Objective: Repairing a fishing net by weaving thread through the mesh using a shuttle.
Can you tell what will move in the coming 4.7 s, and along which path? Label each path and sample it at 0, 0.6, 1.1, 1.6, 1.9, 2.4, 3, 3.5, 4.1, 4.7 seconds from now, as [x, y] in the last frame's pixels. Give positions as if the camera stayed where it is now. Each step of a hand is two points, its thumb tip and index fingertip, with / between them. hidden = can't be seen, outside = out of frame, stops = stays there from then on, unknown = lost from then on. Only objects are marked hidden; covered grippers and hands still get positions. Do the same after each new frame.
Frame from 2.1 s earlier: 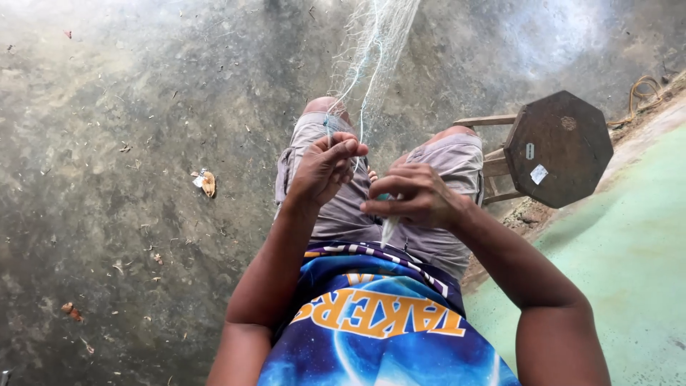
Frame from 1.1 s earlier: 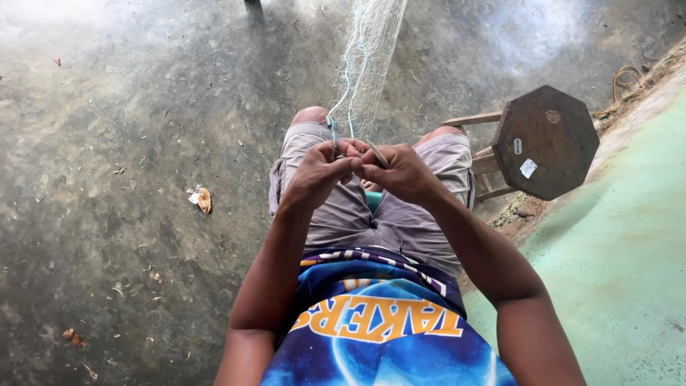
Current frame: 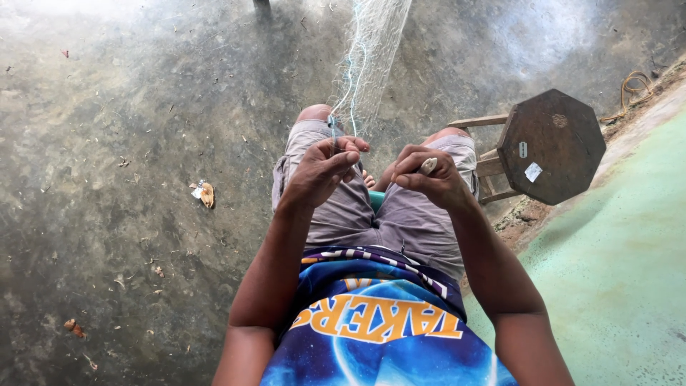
white fishing net with blue cord: [364, 66] [365, 67] [362, 67] [348, 62] [339, 64] [342, 67] [339, 68] [340, 70] [352, 63] [355, 72]
white netting shuttle: [428, 167] [397, 182] [367, 190] [406, 140] [454, 147] [445, 158] [469, 147] [506, 204] [434, 247] [389, 277]
left hand: [358, 156]/[354, 153] [343, 149]/[340, 146] [347, 151]/[343, 148] [339, 145]/[333, 144] [329, 143]/[323, 143] [329, 145]/[324, 146] [327, 144]/[323, 145] [337, 152]/[328, 153] [348, 151]/[334, 142] [355, 171]/[338, 162]
right hand: [396, 179]/[393, 179] [402, 193]/[388, 189] [365, 167]/[356, 166] [398, 147]/[385, 138] [469, 144]/[450, 135] [429, 164]/[423, 154] [448, 146]/[444, 144] [461, 203]/[454, 202] [409, 241]/[403, 242] [377, 268]/[373, 270]

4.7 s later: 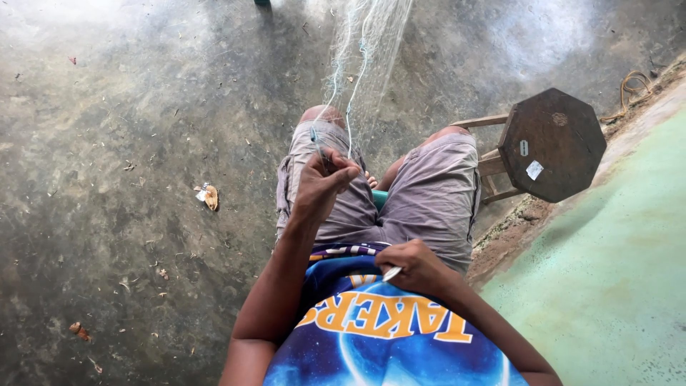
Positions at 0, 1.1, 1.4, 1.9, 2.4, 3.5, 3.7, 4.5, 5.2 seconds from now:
white fishing net with blue cord: [357, 73] [356, 50] [358, 47] [339, 15] [359, 45] [354, 44] stops
white netting shuttle: [392, 273] [356, 153] [224, 175] [301, 159] [369, 144] [365, 146] [358, 141] [355, 140] [401, 122]
left hand: [358, 170]/[341, 161] [353, 158]/[333, 155] [350, 164]/[341, 162] [332, 143]/[318, 136] [350, 129]/[327, 124] [339, 133]/[322, 134] [341, 137]/[325, 138] [342, 140]/[327, 138] [335, 133]/[317, 130]
right hand: [380, 265]/[377, 266] [348, 123]/[369, 127] [238, 134]/[255, 148] [298, 102]/[293, 82] [376, 158]/[377, 140] [367, 156]/[371, 144] [362, 152]/[365, 143] [360, 147]/[361, 141] [378, 125]/[371, 126]

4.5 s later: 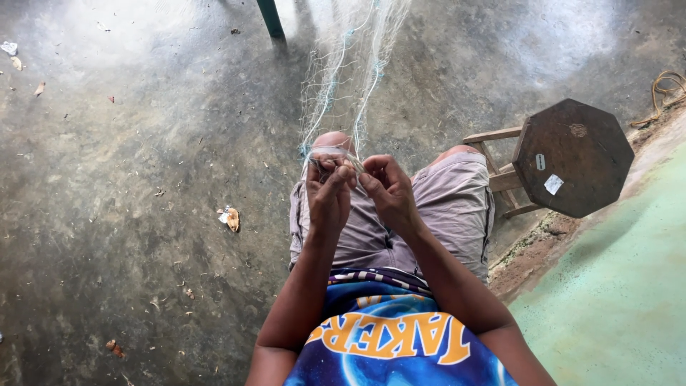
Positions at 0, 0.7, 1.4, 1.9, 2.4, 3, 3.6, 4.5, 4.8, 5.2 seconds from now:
white fishing net with blue cord: [345, 80] [346, 79] [346, 78] [345, 79] [351, 77] [355, 75] [358, 78] stops
white netting shuttle: [357, 167] [402, 148] [405, 149] [355, 169] [358, 162] [371, 164] [366, 180] [364, 175] [364, 191] [402, 221]
left hand: [345, 168]/[330, 167] [336, 163]/[319, 160] [336, 163]/[321, 162] [342, 167]/[326, 165] [347, 166]/[333, 164] [358, 169]/[340, 168] [360, 169]/[343, 167] [378, 175]/[359, 170] [379, 178]/[362, 168] [370, 171]/[351, 169]
right hand: [363, 174]/[364, 168] [380, 152]/[373, 152] [380, 150]/[382, 142] [361, 178]/[366, 173] [359, 167]/[360, 162] [360, 168]/[365, 153] [376, 175]/[383, 177] [375, 165]/[381, 165] [369, 189]/[369, 185] [385, 240]/[367, 214]

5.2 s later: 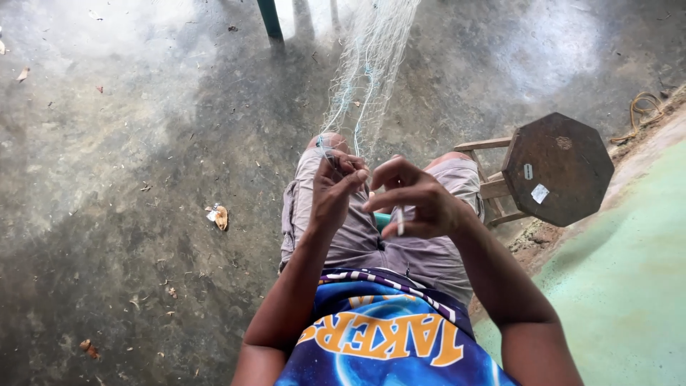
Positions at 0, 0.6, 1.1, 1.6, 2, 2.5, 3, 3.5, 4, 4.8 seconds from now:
white netting shuttle: [400, 220] hidden hidden [424, 220] [382, 168] [382, 173] [375, 175] [411, 187] [443, 207] [364, 289]
left hand: [367, 171]/[348, 168] [362, 172]/[344, 165] [357, 175]/[339, 167] [354, 173]/[336, 166] [363, 177]/[345, 167] [366, 180]/[350, 169] [370, 186]/[353, 174] [371, 176]/[352, 171] [359, 174]/[340, 168] [353, 179]/[341, 171]
right hand: [383, 238]/[365, 212] [386, 198]/[386, 183] [392, 201]/[394, 196] [430, 197]/[415, 228] [384, 177]/[389, 166] [378, 177]/[378, 167] [374, 183]/[373, 169] [411, 186]/[399, 204] [424, 203]/[412, 198] [359, 278]/[351, 276]

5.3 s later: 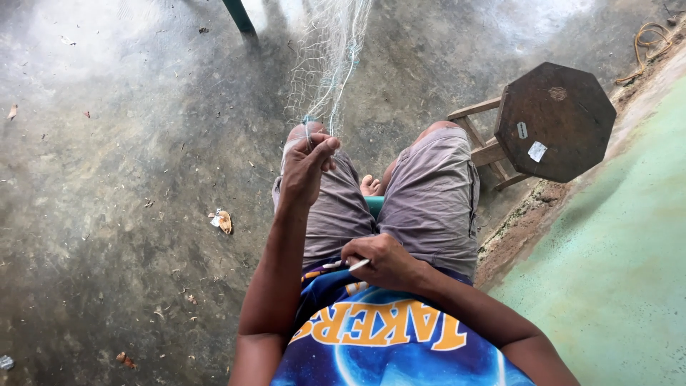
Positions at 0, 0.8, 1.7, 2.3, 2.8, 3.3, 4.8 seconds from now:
white fishing net with blue cord: [327, 66] [319, 70] [321, 70] [352, 78] [373, 73] [351, 72] [342, 78]
white netting shuttle: [360, 264] [441, 236] [457, 213] [459, 189] [478, 199] stops
small razor blade: [522, 130] [522, 130] [522, 130] [522, 130] [522, 130] [512, 128] [365, 164]
left hand: [336, 142]/[334, 143] [329, 157]/[321, 140] [333, 156]/[317, 142] [316, 176]/[292, 162] [331, 173]/[313, 164] [358, 166]/[337, 157] [359, 166]/[338, 158]
right hand: [347, 256]/[340, 259] [404, 244]/[396, 247] [425, 223]/[412, 226] [468, 192]/[474, 188] [495, 136]/[532, 121] [511, 129]/[515, 127] [370, 167]/[372, 164]

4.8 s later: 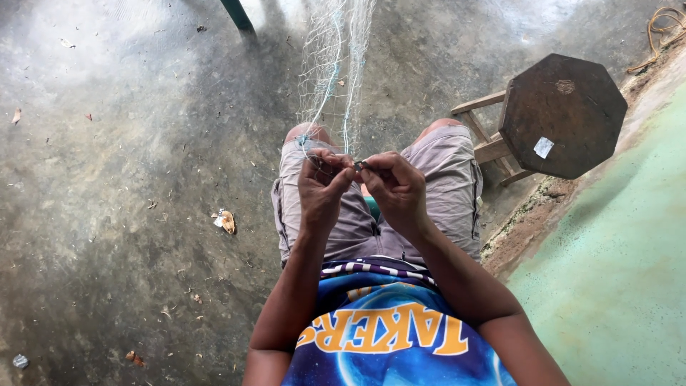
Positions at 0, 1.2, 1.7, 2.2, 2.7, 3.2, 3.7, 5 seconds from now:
white fishing net with blue cord: [334, 77] [333, 76] [334, 74] [334, 81] [318, 70] [286, 69] [266, 85] [277, 92]
white netting shuttle: [480, 197] [480, 197] [480, 197] [480, 197] [529, 184] [610, 208] [577, 197] [523, 146]
small razor blade: [359, 166] [356, 166] [527, 132] [541, 122] stops
left hand: [354, 167]/[332, 159] [354, 169]/[332, 160] [316, 163]/[299, 163] [304, 166]/[295, 170] [300, 166]/[293, 162] [272, 184]/[266, 183] [260, 182]/[254, 181] [274, 186]/[265, 185]
right hand: [364, 170]/[366, 166] [362, 170]/[363, 163] [527, 134]/[527, 133] [493, 177]/[495, 166] [534, 183]/[529, 170] [635, 226]/[605, 199] [572, 222]/[538, 197] [520, 170]/[498, 152]

